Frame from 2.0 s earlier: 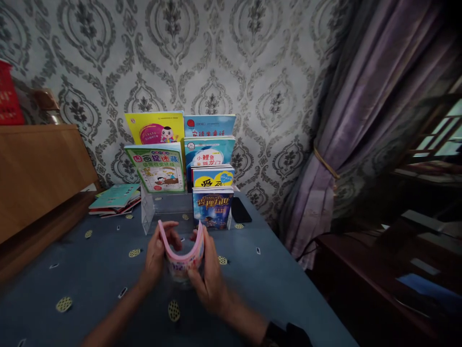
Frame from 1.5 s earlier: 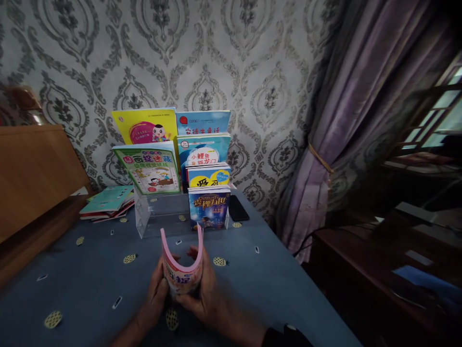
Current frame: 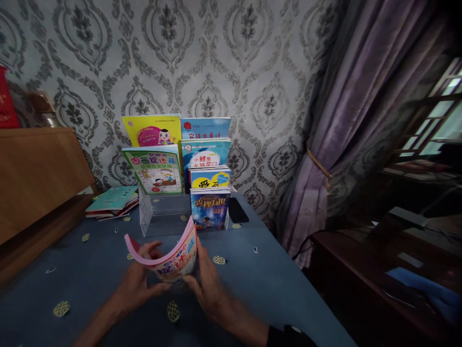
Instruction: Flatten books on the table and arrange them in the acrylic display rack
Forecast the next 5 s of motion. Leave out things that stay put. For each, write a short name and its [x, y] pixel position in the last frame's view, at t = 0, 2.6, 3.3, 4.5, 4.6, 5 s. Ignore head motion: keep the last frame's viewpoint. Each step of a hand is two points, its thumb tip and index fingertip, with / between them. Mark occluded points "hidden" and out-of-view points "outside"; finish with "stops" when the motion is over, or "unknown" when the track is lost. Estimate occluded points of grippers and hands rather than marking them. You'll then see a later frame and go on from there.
red and pink picture puzzle book: [172, 265] [153, 156] [159, 169] stops
left hand: [167, 279]/[166, 247] [140, 156]/[131, 146] [143, 167]/[138, 163] [142, 169]/[144, 162] stops
right hand: [185, 275]/[195, 239] [172, 155]/[169, 154] [176, 160]/[176, 154] [176, 161]/[175, 149] [175, 160]/[177, 142] [175, 157]/[176, 151]

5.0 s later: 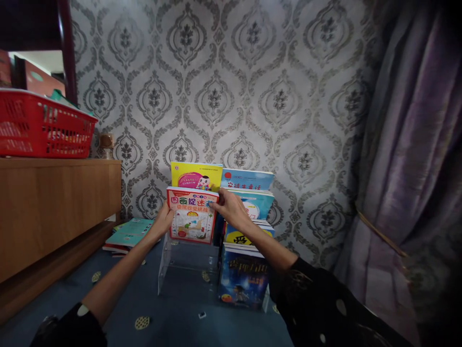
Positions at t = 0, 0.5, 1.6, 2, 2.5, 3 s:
left hand: [174, 210]/[177, 202] [174, 204]/[174, 195] [229, 272]/[221, 248] [231, 277]/[220, 251] [233, 279]/[221, 251] [235, 280]/[221, 252]
right hand: [211, 204]/[212, 198] [210, 204]/[213, 205] [267, 280]/[267, 264] stops

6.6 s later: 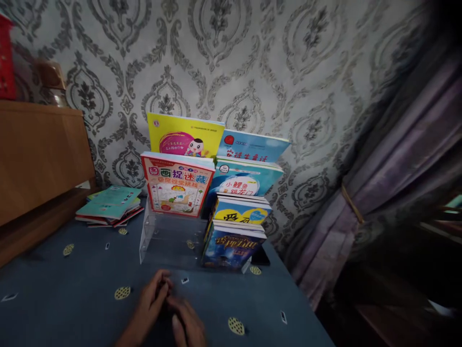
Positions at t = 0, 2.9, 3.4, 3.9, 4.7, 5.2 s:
teal paperback book: [110, 201] [110, 201] [110, 201] [110, 200] [107, 203] [98, 233]
left hand: [170, 282]/[172, 278] [228, 251]/[210, 221] [157, 253]/[163, 251] [118, 224]/[116, 211] [105, 218]/[113, 216] [69, 274]/[83, 271]

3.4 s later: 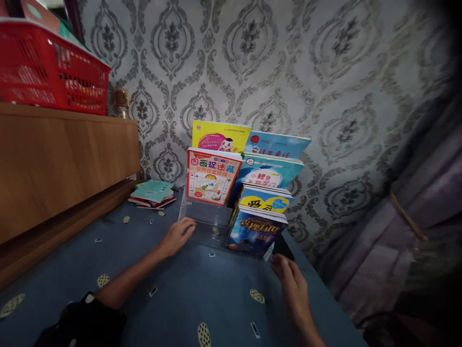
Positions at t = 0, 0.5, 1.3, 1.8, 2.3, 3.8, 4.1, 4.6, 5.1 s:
teal paperback book: [152, 190] [153, 189] [152, 190] [147, 210] [134, 277] [204, 318] stops
left hand: [193, 226]/[197, 227] [160, 207]/[158, 197] [152, 201]/[156, 201] [132, 233]/[139, 234] [130, 329]/[136, 332] [198, 297]/[195, 268] [202, 284]/[197, 260] [210, 284]/[207, 261] [224, 290]/[222, 267]
right hand: [281, 256]/[273, 254] [194, 271]/[188, 284] [196, 271]/[192, 283] [193, 273]/[190, 285] [191, 275]/[188, 284] [233, 285]/[226, 272] [237, 280]/[230, 267] [244, 272]/[235, 264] [244, 271]/[236, 263]

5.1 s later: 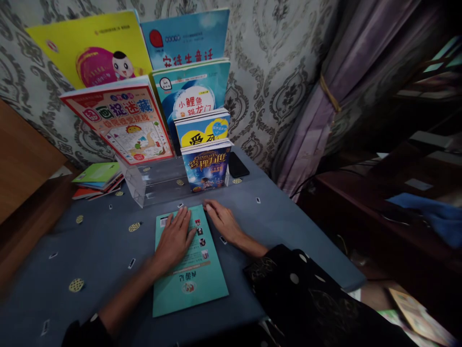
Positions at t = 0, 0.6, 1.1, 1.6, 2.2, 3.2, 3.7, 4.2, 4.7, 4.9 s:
teal paperback book: [187, 256] [186, 256] [186, 257] [186, 259] [184, 256] [185, 254] [178, 243] [160, 241] [160, 241] [161, 235]
left hand: [196, 228]/[192, 211] [207, 225]/[207, 209] [204, 224]/[207, 214] [203, 225]/[209, 215] [206, 243]/[215, 233] [214, 302]/[231, 294] [225, 267]/[226, 249] [199, 213]/[194, 206] [185, 277]/[193, 248] [194, 259]/[196, 233]
right hand: [207, 206]/[200, 203] [209, 203]/[203, 197] [208, 205]/[201, 198] [205, 206]/[198, 202] [204, 209]/[198, 206] [204, 211]/[197, 207] [211, 202]/[203, 199] [205, 209]/[197, 209] [202, 211]/[195, 212] [200, 210]/[193, 209]

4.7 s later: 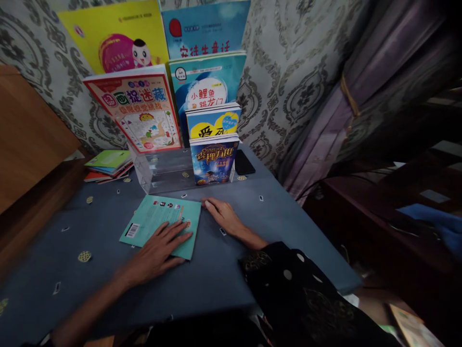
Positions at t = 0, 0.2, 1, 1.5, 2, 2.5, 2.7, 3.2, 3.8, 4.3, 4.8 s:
teal paperback book: [163, 226] [165, 221] [167, 214] [167, 215] [166, 214] [167, 214] [167, 214] [167, 214] [166, 214] [166, 215] [168, 220]
left hand: [184, 260]/[194, 235] [193, 246]/[197, 222] [198, 212]/[201, 198] [197, 203]/[201, 194] [194, 202]/[199, 197] [194, 207]/[203, 202] [195, 213]/[204, 207] [194, 234]/[207, 225] [190, 254]/[195, 229] [163, 250]/[160, 225] [151, 247]/[144, 222]
right hand: [205, 202]/[198, 202] [203, 201]/[196, 200] [203, 200]/[195, 198] [203, 199]/[196, 195] [198, 190]/[193, 186] [199, 189]/[194, 187] [199, 189]/[194, 188] [198, 192]/[193, 189] [190, 209]/[190, 197] [191, 209]/[190, 196] [192, 213]/[191, 199]

